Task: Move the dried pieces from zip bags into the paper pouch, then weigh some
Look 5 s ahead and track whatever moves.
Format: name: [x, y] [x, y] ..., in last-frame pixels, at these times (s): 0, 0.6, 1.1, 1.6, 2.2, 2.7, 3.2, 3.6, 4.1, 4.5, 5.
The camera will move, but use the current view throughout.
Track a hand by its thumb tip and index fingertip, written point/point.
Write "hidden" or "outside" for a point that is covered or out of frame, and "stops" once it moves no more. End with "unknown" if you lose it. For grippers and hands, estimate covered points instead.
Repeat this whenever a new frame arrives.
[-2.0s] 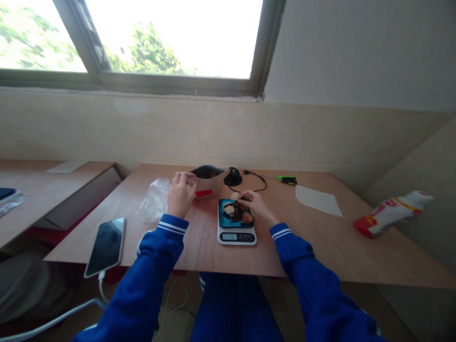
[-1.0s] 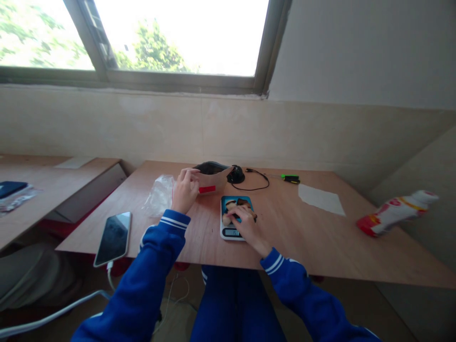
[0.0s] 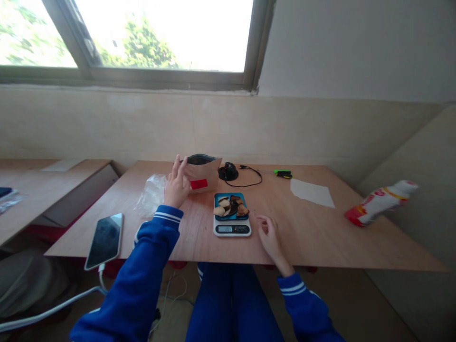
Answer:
reddish-brown dried chunk: [242, 210] [241, 209] [248, 208] [274, 215] [274, 217] [274, 218] [199, 163] hidden hidden hidden hidden
tan dried slice with dark rim: [238, 200] [238, 200] [238, 200] [238, 200] [238, 200] [238, 200] [238, 200] [238, 200] [238, 200] [251, 203] [245, 198]
right hand: [259, 224]/[257, 219] [236, 214]/[235, 204] [244, 212]/[244, 199] [269, 218]/[272, 208] [270, 218]/[270, 210] [268, 218]/[269, 209] [199, 160]/[199, 159] [227, 161]/[223, 165] [237, 200]/[239, 194] [248, 207]/[253, 202] [242, 201]/[247, 196]

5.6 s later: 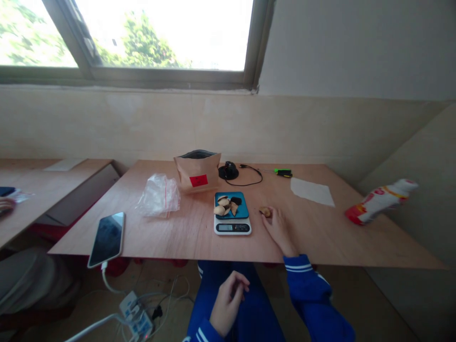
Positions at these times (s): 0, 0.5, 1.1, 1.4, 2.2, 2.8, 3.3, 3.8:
clear zip bag with red seal: [160, 197] [160, 197] [160, 197] [160, 197] [163, 200] [219, 216] [196, 212] [196, 210]
tan dried slice with dark rim: [265, 212] [265, 212] [257, 210] [243, 206] [243, 207] hidden hidden [235, 203]
left hand: [243, 281]/[249, 285] [248, 288]/[249, 295] [249, 289]/[249, 296] [249, 290]/[250, 298] [165, 199]/[166, 201] [208, 236]/[209, 218] [183, 220]/[183, 213] [185, 215]/[185, 207]
right hand: [264, 215]/[266, 210] [264, 216]/[267, 210] [256, 211]/[260, 206] [247, 211]/[252, 203] [300, 266]/[296, 263] [228, 224]/[225, 216] [231, 208]/[232, 193] [231, 204]/[229, 196]

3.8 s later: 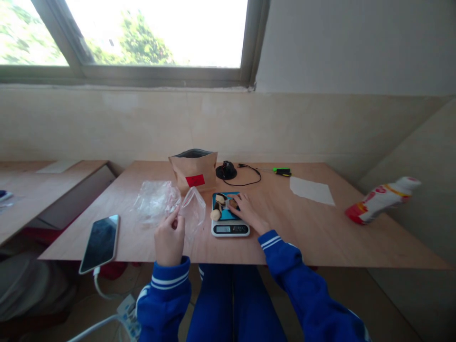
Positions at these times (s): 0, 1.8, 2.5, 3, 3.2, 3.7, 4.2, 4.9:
clear zip bag with red seal: [192, 212] [193, 208] [189, 208] [193, 206] [193, 206] [195, 210] [195, 212] [207, 207]
round cream dried piece: [215, 215] [215, 215] [215, 215] [216, 212] [217, 213] [194, 217] [194, 218] [210, 214]
oval cream dried slice: [220, 199] [220, 199] [220, 199] [220, 199] [220, 199] [220, 199] [218, 191] [202, 207]
bunch of dark and tan dried pieces: [230, 204] [190, 209] [187, 209] [190, 208] [190, 209] [191, 210] [191, 212] hidden
left hand: [180, 218]/[181, 209] [180, 202]/[182, 197] [176, 200]/[180, 197] [180, 199]/[182, 194] [181, 200]/[183, 195] [184, 201]/[186, 196] [184, 203]/[186, 198] [192, 204]/[194, 197]
right hand: [229, 205]/[227, 196] [216, 190]/[216, 188] [213, 193]/[213, 192] [217, 213]/[215, 208] [218, 215]/[215, 209] [212, 191]/[209, 181] [217, 195]/[219, 185] [208, 224]/[220, 202]

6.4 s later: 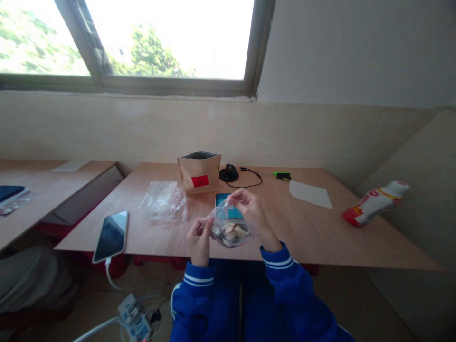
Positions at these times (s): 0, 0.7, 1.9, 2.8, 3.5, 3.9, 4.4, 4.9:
clear zip bag with red seal: [229, 226] [226, 224] [241, 238] [243, 220] [243, 217] [237, 217] [237, 220] [234, 221]
round cream dried piece: [240, 231] hidden [252, 233] [256, 219] [253, 214] hidden hidden hidden
oval cream dried slice: [229, 232] [229, 232] [237, 235] [242, 221] [240, 217] [237, 220] [238, 221] [235, 225]
bunch of dark and tan dried pieces: hidden hidden [255, 248] [258, 231] [254, 224] hidden hidden hidden
left hand: [212, 220]/[213, 225] [205, 218]/[211, 224] [214, 218]/[218, 229] [219, 204]/[217, 212] [217, 205]/[215, 205] [230, 205]/[231, 207] [231, 210]/[231, 207] [228, 208]/[229, 209]
right hand: [229, 198]/[229, 200] [224, 202]/[223, 201] [264, 221]/[256, 221] [273, 208]/[263, 211] [272, 206]/[261, 207] [242, 208]/[241, 197] [239, 206]/[237, 210] [231, 206]/[232, 207]

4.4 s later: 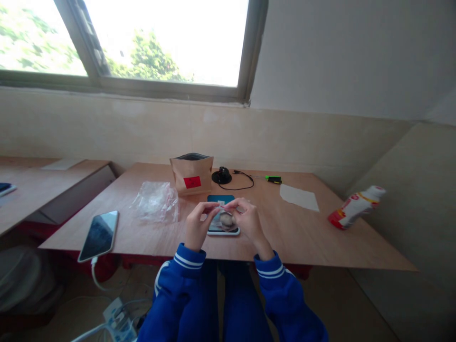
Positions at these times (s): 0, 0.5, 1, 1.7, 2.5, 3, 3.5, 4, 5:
clear zip bag with red seal: [224, 219] [222, 220] [221, 218] [214, 223] [215, 221] [216, 221] [215, 222] [213, 217] [213, 214]
oval cream dried slice: [226, 220] [223, 224] [221, 220] [214, 225] [216, 223] [218, 222] [218, 224] [215, 219] [215, 215]
left hand: [218, 210]/[219, 207] [216, 208]/[217, 209] [211, 206]/[211, 207] [204, 207]/[201, 212] [208, 210]/[207, 209] [212, 208]/[210, 208] [212, 206]/[211, 210] [199, 200]/[200, 207] [189, 203]/[195, 209]
right hand: [227, 206]/[225, 210] [219, 205]/[220, 207] [221, 206]/[220, 209] [220, 213]/[216, 216] [218, 209]/[218, 210] [221, 207]/[218, 209] [218, 209]/[216, 212] [222, 208]/[219, 209] [233, 219]/[231, 209]

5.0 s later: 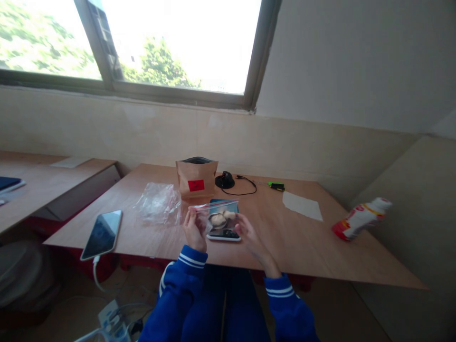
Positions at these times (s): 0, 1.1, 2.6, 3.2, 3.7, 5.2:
brown paper pouch with red label: [197, 178] [199, 175] [192, 193] [197, 192] [198, 191] [195, 188]
clear zip bag with red seal: [217, 219] [270, 222] stops
oval cream dried slice: [218, 219] [267, 222] hidden hidden [267, 222] hidden
brown dried piece: hidden hidden hidden [222, 190] [224, 212] [224, 208]
left hand: [194, 206]/[199, 212] [197, 171]/[197, 157] [202, 210]/[201, 205] [199, 200]/[194, 195] [198, 200]/[196, 197] [196, 192]/[197, 189]
right hand: [236, 225]/[234, 215] [288, 220]/[288, 223] [206, 200]/[203, 203] [227, 189]/[223, 186] [227, 211]/[225, 204] [228, 193]/[226, 194]

